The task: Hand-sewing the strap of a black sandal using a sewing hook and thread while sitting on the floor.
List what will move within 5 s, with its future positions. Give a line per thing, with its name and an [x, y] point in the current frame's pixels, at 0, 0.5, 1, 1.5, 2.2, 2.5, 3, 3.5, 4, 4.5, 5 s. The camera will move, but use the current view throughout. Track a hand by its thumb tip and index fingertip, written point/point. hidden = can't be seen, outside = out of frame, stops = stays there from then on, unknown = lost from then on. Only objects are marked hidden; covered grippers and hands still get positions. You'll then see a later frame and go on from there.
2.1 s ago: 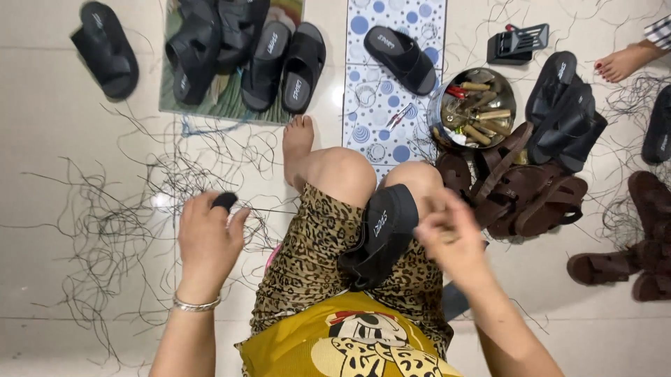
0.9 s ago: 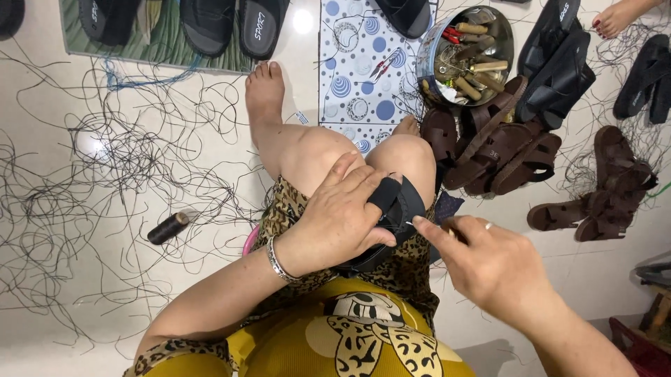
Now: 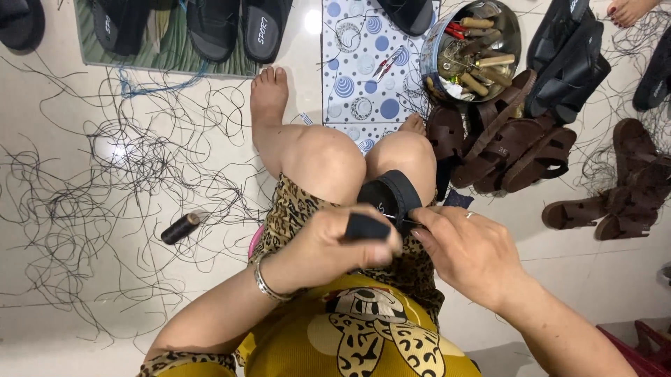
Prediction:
black slide sandal: [388, 209] [391, 220] [396, 216] [382, 220] [382, 220] [382, 220] [389, 223] [388, 225] [387, 221] [392, 223] [397, 223]
wooden-handled sewing hook: [417, 222] [501, 251] [415, 244] hidden hidden hidden [451, 231] [411, 224] [414, 228] [521, 242] [476, 245]
black sewing thread strand: [396, 220] [453, 242] [391, 231] [356, 216] [314, 197] [299, 190] [298, 179] [298, 179] [314, 198] [458, 238] [430, 234]
left hand: [383, 259]/[392, 243] [377, 217]/[376, 192] [381, 229]/[387, 185] [338, 246]/[314, 254] [379, 192]/[375, 185] [175, 145]/[184, 156] [397, 237]/[369, 217] [398, 243]/[380, 212] [383, 243]/[384, 244] [377, 211]/[388, 185] [385, 218]/[390, 186]
right hand: [423, 231]/[422, 210] [492, 264]/[479, 225] [419, 254]/[408, 239] [599, 191]/[627, 172] [470, 225]/[456, 245] [480, 238]/[474, 198] [457, 253]/[425, 220] [429, 234]/[425, 221] [427, 236]/[425, 217] [494, 265]/[486, 218] [457, 243]/[449, 241]

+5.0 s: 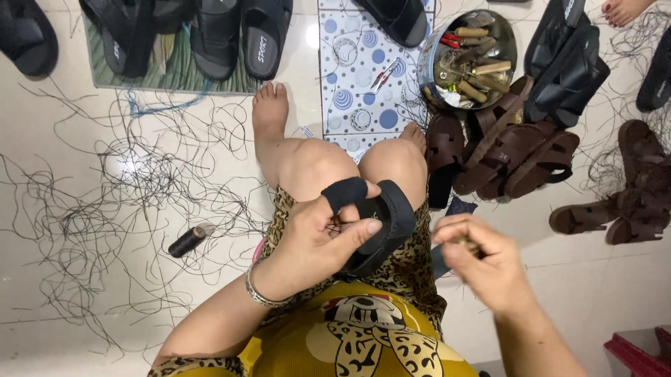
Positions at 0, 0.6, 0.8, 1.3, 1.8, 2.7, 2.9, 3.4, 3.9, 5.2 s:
black slide sandal: [384, 226] [374, 232] [374, 232] [374, 232] [374, 232] [382, 226] [385, 228] [380, 227] [386, 222] [369, 234]
wooden-handled sewing hook: [468, 247] hidden hidden hidden [480, 223] [440, 230] [421, 230] [405, 229] [450, 234] [458, 272]
black sewing thread strand: [419, 237] [366, 216] [352, 210] [310, 194] [316, 220] [288, 201] [288, 201] [289, 198] [302, 204] [418, 236]
left hand: [372, 222]/[376, 191] [350, 228]/[340, 237] [330, 250]/[307, 262] [200, 116]/[234, 135] [234, 119]/[249, 167] [393, 247]/[375, 215] [395, 248]/[374, 220] [368, 246]/[356, 252] [378, 234]/[365, 235] [340, 202]/[345, 186]
right hand: [449, 245]/[441, 243] [569, 175]/[568, 176] [632, 170]/[640, 154] [455, 229]/[439, 259] [474, 232]/[463, 181] [455, 253]/[416, 221] [436, 243]/[415, 223] [418, 239]/[415, 221] [480, 246]/[438, 218] [455, 246]/[452, 254]

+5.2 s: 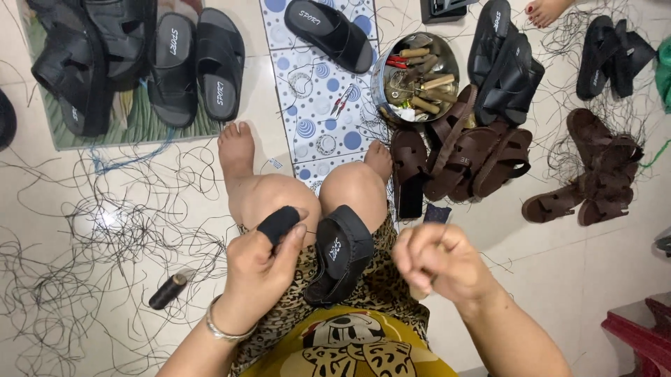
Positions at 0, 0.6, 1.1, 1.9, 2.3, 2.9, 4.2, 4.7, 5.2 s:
black slide sandal: [339, 254] [339, 254] [339, 254] [339, 254] [339, 254] [339, 254] [360, 208] [341, 228] [347, 224]
wooden-handled sewing hook: [421, 281] [409, 249] [404, 263] hidden hidden [403, 241] hidden hidden [405, 246]
black sewing thread strand: [382, 251] [365, 242] [365, 239] [380, 225] [338, 230] [277, 237] hidden hidden hidden
left hand: [300, 231]/[302, 214] [314, 257]/[320, 238] [309, 251]/[313, 237] [318, 266]/[326, 244] [288, 269]/[304, 266] [212, 206]/[244, 204] [212, 236]/[204, 240] [343, 267]/[322, 208] [352, 262]/[341, 213]
right hand: [415, 256]/[414, 263] [382, 250]/[379, 252] [393, 237]/[391, 245] [414, 206]/[413, 208] [489, 182]/[493, 160] [396, 208]/[392, 239] [377, 225]/[388, 190] [429, 247]/[415, 214] [413, 267]/[379, 239]

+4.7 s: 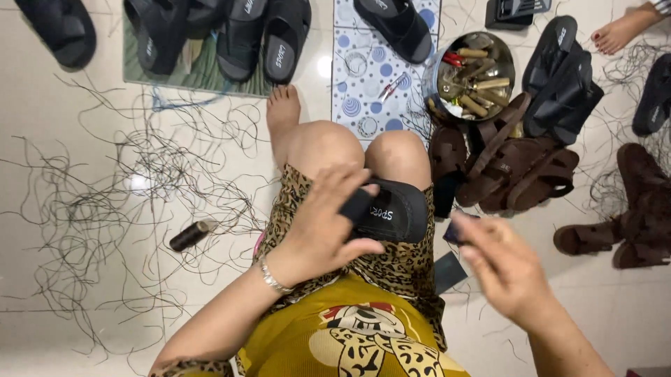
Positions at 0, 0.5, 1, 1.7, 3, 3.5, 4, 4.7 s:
wooden-handled sewing hook: hidden [445, 243] [419, 236] [413, 235] [478, 262] [440, 288] [438, 279] [434, 269]
black sewing thread strand: hidden hidden hidden hidden hidden [428, 255] [502, 225] [330, 218]
left hand: [384, 249]/[372, 188] [390, 248]/[388, 198] [387, 247]/[391, 194] [392, 250]/[371, 246] [370, 213]/[372, 193] [380, 225]/[383, 192] [343, 255]/[333, 253] [258, 157]/[294, 179]
right hand: [468, 249]/[460, 213] [449, 266]/[420, 231] [433, 247]/[417, 227] [424, 244]/[420, 228] [459, 268]/[451, 254] [442, 268]/[433, 267] [592, 212]/[600, 213] [457, 239]/[444, 251]

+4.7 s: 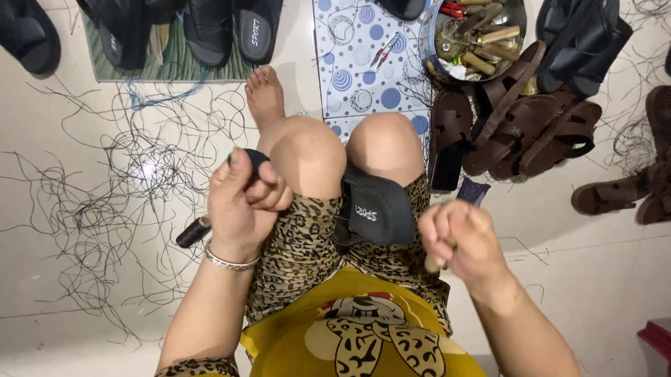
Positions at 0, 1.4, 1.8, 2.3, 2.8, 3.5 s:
black slide sandal: [374, 212] [383, 215] [384, 217] [372, 210] [374, 212] [373, 234]
wooden-handled sewing hook: [434, 258] [446, 239] [414, 235] [405, 233] [496, 254] [452, 224]
black sewing thread strand: [317, 213] hidden hidden hidden [434, 243] [414, 227]
left hand: [230, 153]/[273, 174] [386, 244]/[367, 227] [383, 246]/[367, 222] [372, 277]/[357, 278] [360, 222]/[357, 213] [348, 231]/[350, 216]
right hand: [460, 225]/[445, 239] [455, 258]/[418, 228] [427, 242]/[414, 224] [422, 240]/[415, 219] [506, 261]/[484, 218] [438, 221]/[426, 223]

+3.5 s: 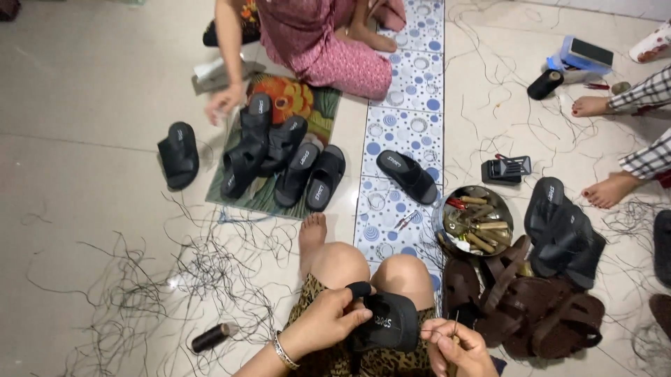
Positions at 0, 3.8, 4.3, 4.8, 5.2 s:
black slide sandal: [384, 323] [410, 299] [405, 298] [407, 298] [410, 302]
wooden-handled sewing hook: [455, 341] [447, 291] [441, 294] [442, 302] [448, 300]
right hand: [442, 336]/[431, 338] [447, 272]/[434, 270] [442, 271]/[430, 270] [443, 271]/[432, 269] [448, 276]/[436, 275]

